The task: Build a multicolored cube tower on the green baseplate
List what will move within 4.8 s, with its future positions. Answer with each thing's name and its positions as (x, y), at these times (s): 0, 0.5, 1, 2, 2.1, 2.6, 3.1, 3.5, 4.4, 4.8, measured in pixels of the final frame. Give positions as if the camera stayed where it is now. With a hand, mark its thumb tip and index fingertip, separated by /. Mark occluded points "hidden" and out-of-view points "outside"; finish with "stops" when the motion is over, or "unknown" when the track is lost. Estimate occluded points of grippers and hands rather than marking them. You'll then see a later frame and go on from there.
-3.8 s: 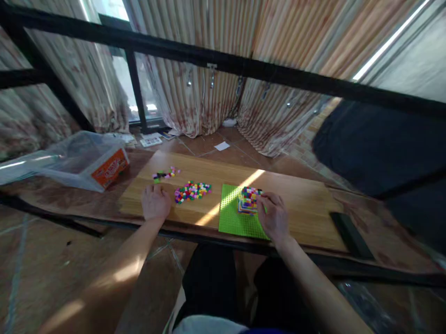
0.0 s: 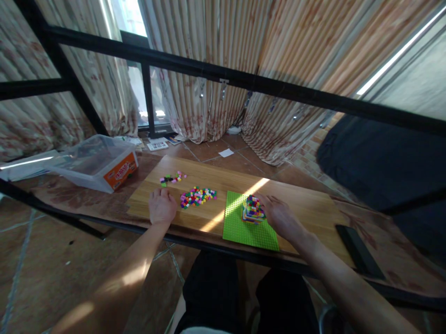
small white cube: hidden hidden hidden hidden hidden hidden hidden (207, 214) (262, 218) (259, 205)
right hand: (263, 208)/(252, 199) (263, 204)/(256, 194) (263, 211)/(257, 200) (211, 228)/(206, 226) (205, 222)/(201, 221) (187, 211)/(186, 209) (205, 215)/(203, 217) (208, 215)/(205, 213) (265, 218)/(263, 216) (261, 205)/(256, 204)

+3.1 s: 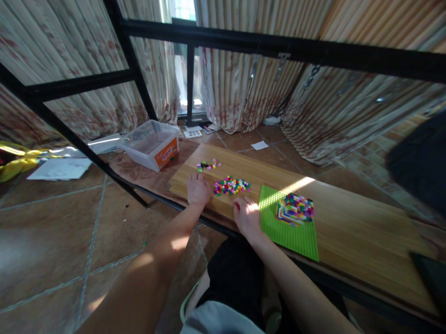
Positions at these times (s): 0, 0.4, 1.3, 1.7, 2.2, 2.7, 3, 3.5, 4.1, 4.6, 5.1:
small white cube: hidden (238, 203) (305, 219) (303, 204) (299, 203) (301, 205) (302, 205) hidden hidden hidden hidden
small purple cube: hidden hidden hidden hidden hidden hidden hidden hidden hidden (224, 191) (234, 191)
right hand: (237, 204)/(234, 205) (239, 204)/(237, 202) (310, 219)/(306, 217) (306, 204)/(299, 202) (303, 204)/(298, 204) (304, 209)/(296, 206) (304, 208)/(295, 206) (277, 230)/(268, 223) (249, 213)/(244, 210) (225, 195)/(222, 192) (235, 194)/(232, 192)

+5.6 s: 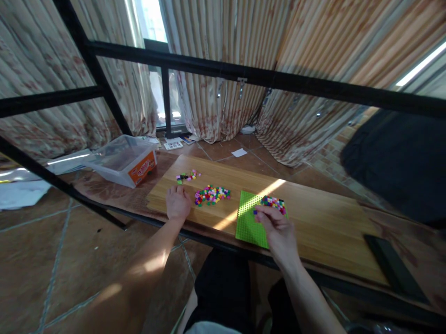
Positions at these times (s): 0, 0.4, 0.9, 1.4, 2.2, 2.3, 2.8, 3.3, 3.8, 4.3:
small purple cube: (256, 212) (285, 204) (273, 203) (271, 200) (279, 201) (275, 203) (272, 203) stops
right hand: (258, 213)/(254, 209) (287, 207)/(283, 203) (276, 205)/(268, 201) (274, 207)/(264, 203) (280, 203)/(275, 201) (276, 204)/(272, 203) (275, 206)/(268, 207) stops

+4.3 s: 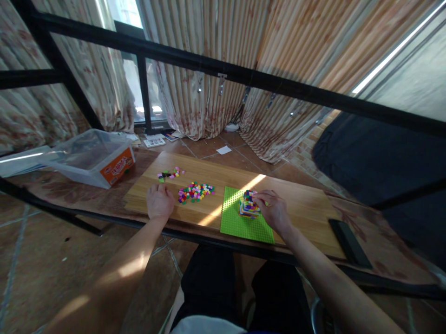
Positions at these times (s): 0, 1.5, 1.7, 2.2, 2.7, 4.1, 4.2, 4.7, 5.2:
small teal cube: hidden hidden hidden (213, 189) (213, 190) (245, 197) stops
right hand: (254, 198)/(250, 201) (250, 202)/(244, 202) (252, 203)/(245, 201) (217, 205)/(213, 203) (213, 197)/(210, 199) (248, 198)/(245, 203) stops

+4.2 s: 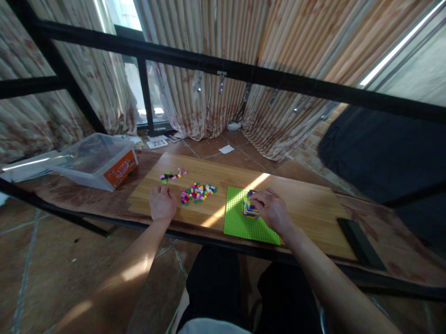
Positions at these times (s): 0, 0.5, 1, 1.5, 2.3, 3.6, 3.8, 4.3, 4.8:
small teal cube: (249, 198) (250, 197) (250, 198) (251, 198) (262, 195) hidden hidden hidden hidden
small green cube: hidden hidden hidden hidden hidden hidden (210, 204) (211, 205) (233, 213)
right hand: (251, 199)/(249, 205) (252, 200)/(248, 203) (252, 199)/(247, 204) (254, 200)/(249, 202) (265, 197)/(258, 194) (206, 206)/(201, 198) (215, 207)/(207, 201) (211, 207)/(210, 208) (235, 215)/(231, 209)

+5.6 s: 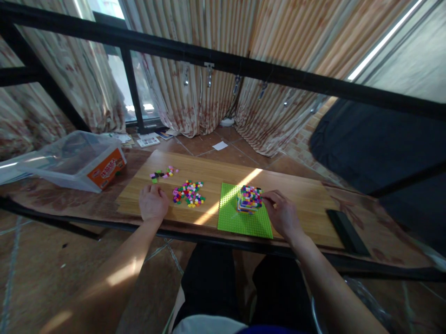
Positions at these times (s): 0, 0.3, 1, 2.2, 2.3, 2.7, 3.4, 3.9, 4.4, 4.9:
small orange cube: hidden hidden hidden hidden hidden hidden (202, 200) (201, 202) (208, 213) (208, 213)
right hand: (263, 199)/(259, 199) (259, 199)/(254, 201) (264, 201)/(259, 201) (263, 204)/(257, 201) (264, 203)/(257, 200) (262, 203)/(256, 201) (216, 221)/(211, 220) (204, 203)/(201, 203) (212, 211)/(208, 212) (211, 211)/(206, 213)

